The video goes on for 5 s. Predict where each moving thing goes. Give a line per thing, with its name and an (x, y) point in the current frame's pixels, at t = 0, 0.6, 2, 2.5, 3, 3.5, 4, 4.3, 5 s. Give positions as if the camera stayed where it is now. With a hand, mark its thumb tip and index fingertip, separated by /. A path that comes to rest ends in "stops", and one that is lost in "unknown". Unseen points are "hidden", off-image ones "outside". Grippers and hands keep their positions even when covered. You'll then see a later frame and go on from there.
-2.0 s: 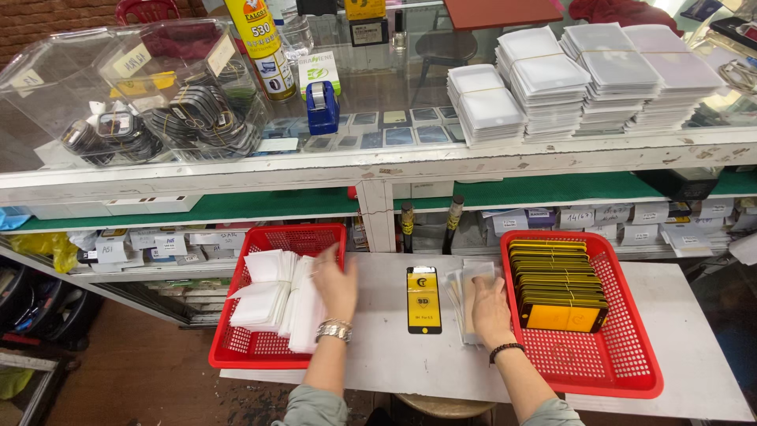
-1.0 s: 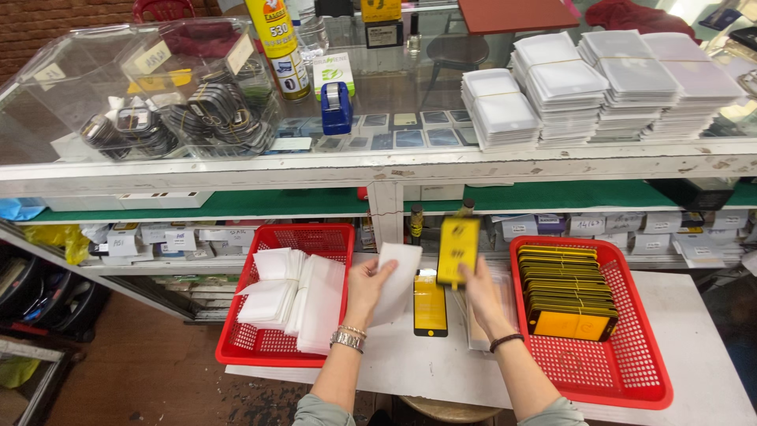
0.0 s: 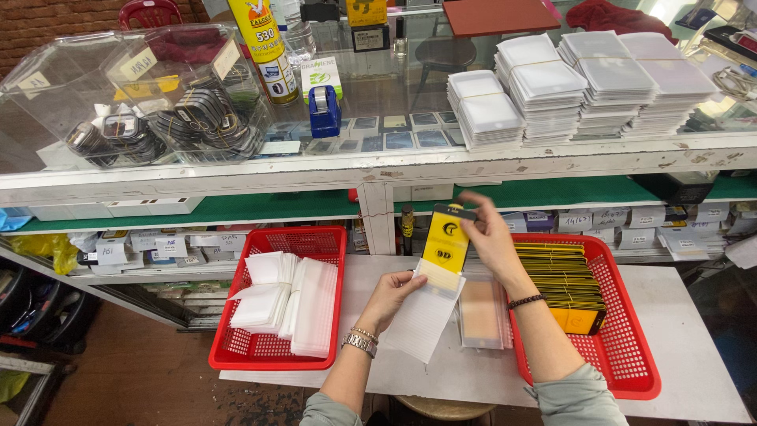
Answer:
yellow and black screen protector: (446, 248) (472, 310) (480, 320) (480, 320) (480, 320) (480, 320) (480, 320) hidden hidden
translucent white sleeve: (426, 311) (472, 310) (480, 320) (480, 320) (480, 320) (480, 320) (480, 320) hidden hidden
yellow and black screen protector: (426, 307) (426, 307) (452, 229) (462, 229) (454, 231) (444, 245) (438, 292) (466, 303) (455, 293)
translucent white sleeve: hidden hidden (398, 290) (412, 291) (414, 299) (417, 300) (436, 289) (464, 304) (451, 295)
stack of sleeved screen protectors: (483, 311) (483, 311) (483, 311) (483, 311) (483, 311) (483, 311) (483, 311) (470, 306) (461, 293)
left hand: (424, 278)/(430, 282) (363, 258)/(349, 246) (404, 272)/(404, 273) (412, 272)/(416, 274) (413, 271)/(418, 273) (414, 273)/(420, 273) (427, 248)/(432, 252) (450, 279)/(431, 284) (457, 292)/(442, 287)
right hand: (462, 223)/(463, 199) (478, 289)/(474, 270) (456, 243)/(463, 232) (456, 250)/(466, 228) (452, 250)/(461, 225) (443, 263)/(443, 238) (448, 276)/(450, 238) (478, 301)/(480, 273) (456, 300)/(495, 271)

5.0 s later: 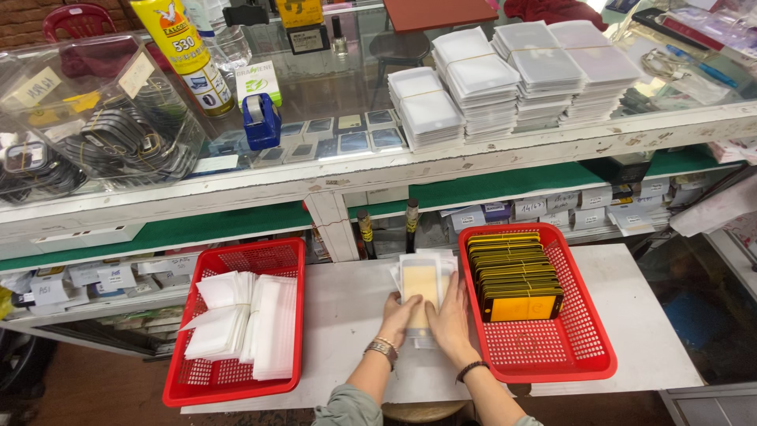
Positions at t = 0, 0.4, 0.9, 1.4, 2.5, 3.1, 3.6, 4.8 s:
yellow and black screen protector: (420, 293) (387, 294) (392, 309) (381, 297) (366, 292) (379, 277) (399, 228) (423, 86)
translucent white sleeve: (420, 293) (388, 293) (394, 308) (383, 296) (369, 288) (380, 274) (401, 225) hidden
stack of sleeved screen protectors: (423, 295) (392, 287) (393, 302) (383, 296) (371, 289) (381, 277) (400, 229) (424, 88)
thin rubber band: hidden (451, 296) (451, 296) (455, 287) (403, 253) (380, 271) (399, 226) (423, 83)
left hand: (425, 291)/(411, 286) (391, 303)/(387, 272) (396, 315)/(380, 272) (377, 284)/(379, 279) (367, 274)/(381, 271) (379, 260)/(386, 262) (397, 253)/(389, 227) (487, 257)/(489, 248)
right hand: (425, 299)/(460, 266) (393, 301)/(406, 278) (419, 292)/(415, 274) (454, 283)/(458, 280) (440, 229)/(418, 240) (407, 259)/(411, 265) (410, 220)/(408, 204) (508, 254)/(510, 255)

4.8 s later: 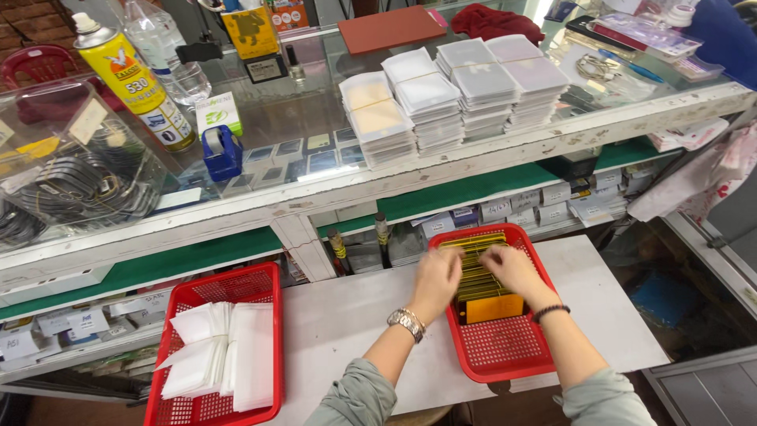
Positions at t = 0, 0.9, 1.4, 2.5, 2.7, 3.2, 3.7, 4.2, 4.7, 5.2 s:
stack of yellow and black screen protectors: (493, 308) (495, 300) (397, 293) (335, 339) (316, 339) (278, 369) stops
thin rubber band: hidden hidden (410, 286) (436, 318) (436, 318) (436, 318) (436, 318) (436, 318) (436, 318) hidden
yellow and black screen protector: hidden hidden hidden (374, 324) (367, 321) (368, 325) (377, 293) (387, 248) (369, 279) (403, 309)
translucent white sleeve: hidden hidden hidden hidden hidden (259, 335) (315, 318) (348, 327) (362, 333) (402, 308)
left hand: (461, 261)/(462, 251) (503, 318)/(490, 284) (415, 298)/(422, 288) (375, 307)/(370, 306) (365, 318)/(338, 303) (266, 328)/(249, 330) (308, 293)/(314, 291) (353, 306)/(356, 302) (362, 303)/(369, 307) (354, 285)/(346, 279)
right hand: (481, 255)/(484, 256) (497, 289)/(489, 280) (407, 286)/(414, 283) (374, 317)/(369, 314) (367, 314)/(366, 305) (377, 317)/(382, 290) (384, 284)/(387, 280) (394, 260)/(396, 243) (385, 262)/(386, 235) (410, 295)/(417, 265)

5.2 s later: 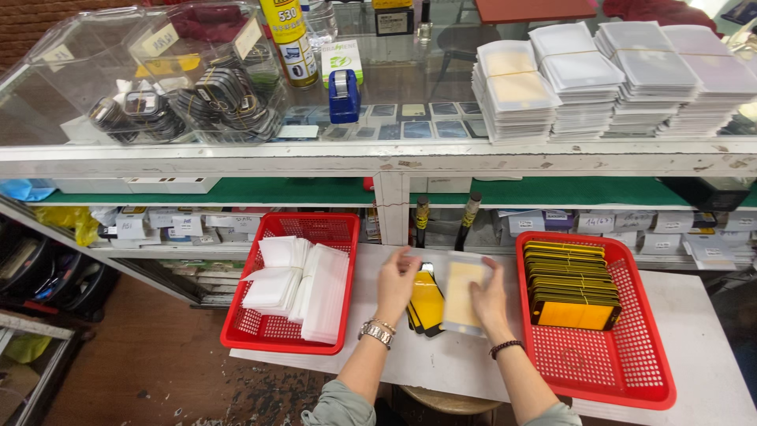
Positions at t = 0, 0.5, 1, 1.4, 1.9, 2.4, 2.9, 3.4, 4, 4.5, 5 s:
yellow and black screen protector: (465, 295) (472, 308) (479, 311) (479, 311) (479, 311) (479, 311) (479, 311) (479, 311) hidden hidden hidden
translucent white sleeve: (465, 293) (472, 308) (479, 310) (479, 310) (479, 310) (479, 310) (479, 310) (479, 310) hidden hidden hidden
small stack of white sleeves: (324, 293) (325, 282) (360, 241) (383, 297) (374, 298) stops
yellow and black screen protector: (428, 302) (428, 302) (423, 298) (433, 301) (434, 295) (475, 230) (469, 236) (451, 259) (472, 301) (479, 311) (479, 311)
translucent white sleeve: hidden hidden hidden hidden (393, 283) (424, 295) (429, 298) (435, 311) (472, 301) (479, 311) (479, 311)
yellow and black screen protector: hidden hidden hidden hidden hidden hidden hidden hidden (424, 302) (424, 302) (435, 289)
left hand: (419, 259)/(411, 250) (338, 284)/(314, 267) (362, 259)/(353, 253) (378, 290)/(361, 273) (389, 274)/(384, 264) (423, 279)/(423, 287) (421, 276)/(426, 281) (430, 280)/(436, 284) (410, 275)/(396, 253) (391, 283)/(362, 258) (396, 273)/(386, 267)
right hand: (471, 284)/(485, 257) (463, 294)/(469, 270) (415, 306)/(441, 276) (426, 304)/(451, 284) (426, 295)/(441, 286) (471, 240)/(478, 223) (465, 248)/(469, 232) (458, 246)/(460, 227) (475, 296)/(487, 258) (414, 304)/(443, 285) (434, 284)/(444, 277)

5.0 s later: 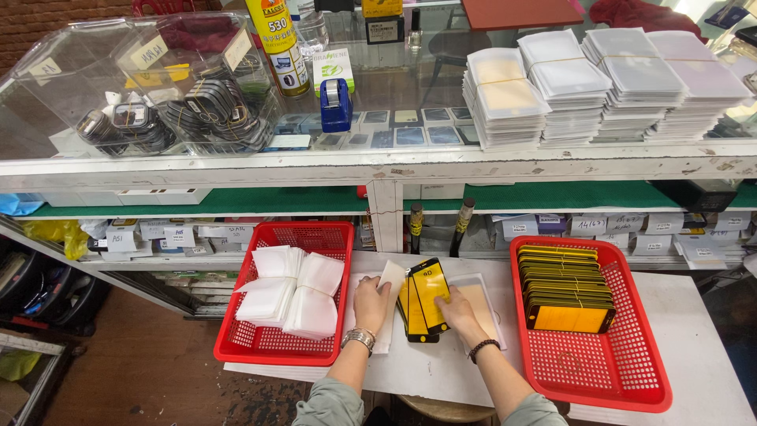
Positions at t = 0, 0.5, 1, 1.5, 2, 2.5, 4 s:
yellow and black screen protector: (432, 295) (459, 247) (455, 247) (430, 295) (478, 313) stops
translucent white sleeve: (388, 302) (398, 288) (421, 298) (430, 293) (478, 313) stops
yellow and black screen protector: hidden (436, 309) (436, 309) (436, 309) (436, 309) (433, 300) (455, 243)
translucent white sleeve: hidden hidden hidden hidden (372, 304) (372, 306) (414, 305)
left hand: (391, 280)/(382, 274) (401, 272)/(402, 276) (418, 276)/(423, 280) (425, 257)/(431, 261) (375, 293)/(356, 270) (371, 297)/(363, 257) (420, 273)/(422, 274)
right hand: (430, 290)/(440, 282) (457, 252)/(463, 244) (455, 258)/(464, 232) (433, 288)/(437, 245) (455, 303)/(465, 282) (430, 301)/(449, 285) (457, 254)/(462, 241)

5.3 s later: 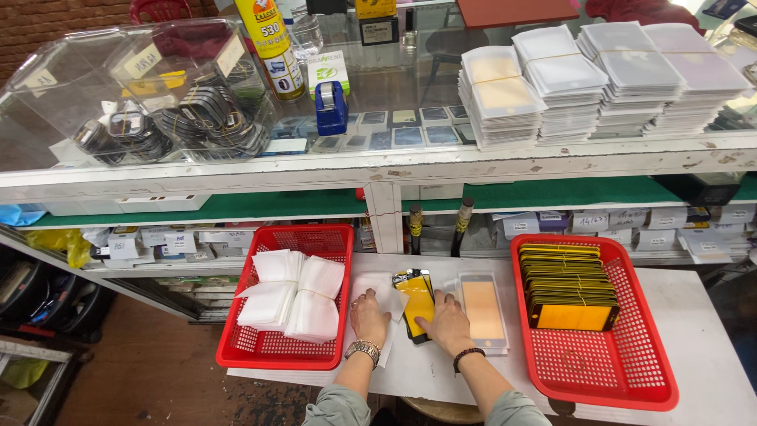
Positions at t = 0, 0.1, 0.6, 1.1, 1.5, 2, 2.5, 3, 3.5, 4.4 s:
yellow and black screen protector: (419, 304) (421, 303) (491, 243) (466, 236) (459, 237) (451, 256) (473, 299) (481, 307) stops
translucent white sleeve: (377, 298) (379, 302) (405, 294) (421, 305) (423, 304) (429, 312) (473, 297) (481, 306) stops
yellow and black screen protector: hidden hidden hidden hidden hidden hidden (421, 305) (419, 301) (430, 295) (467, 227)
translucent white sleeve: hidden hidden hidden hidden hidden hidden hidden (370, 304) (373, 304) (421, 302)
left hand: (390, 314)/(374, 290) (388, 304)/(376, 289) (409, 272)/(409, 277) (422, 278)/(428, 281) (421, 277)/(428, 282) (429, 280)/(436, 284) (398, 286)/(377, 271) (381, 310)/(365, 282) (378, 301)/(360, 270) (433, 276)/(427, 274)
right hand: (412, 315)/(437, 288) (415, 313)/(439, 287) (475, 255)/(478, 246) (460, 257)/(459, 244) (457, 255)/(456, 244) (471, 227)/(479, 202) (482, 289)/(480, 271) (411, 314)/(436, 287) (426, 300)/(438, 287) (465, 243)/(468, 225)

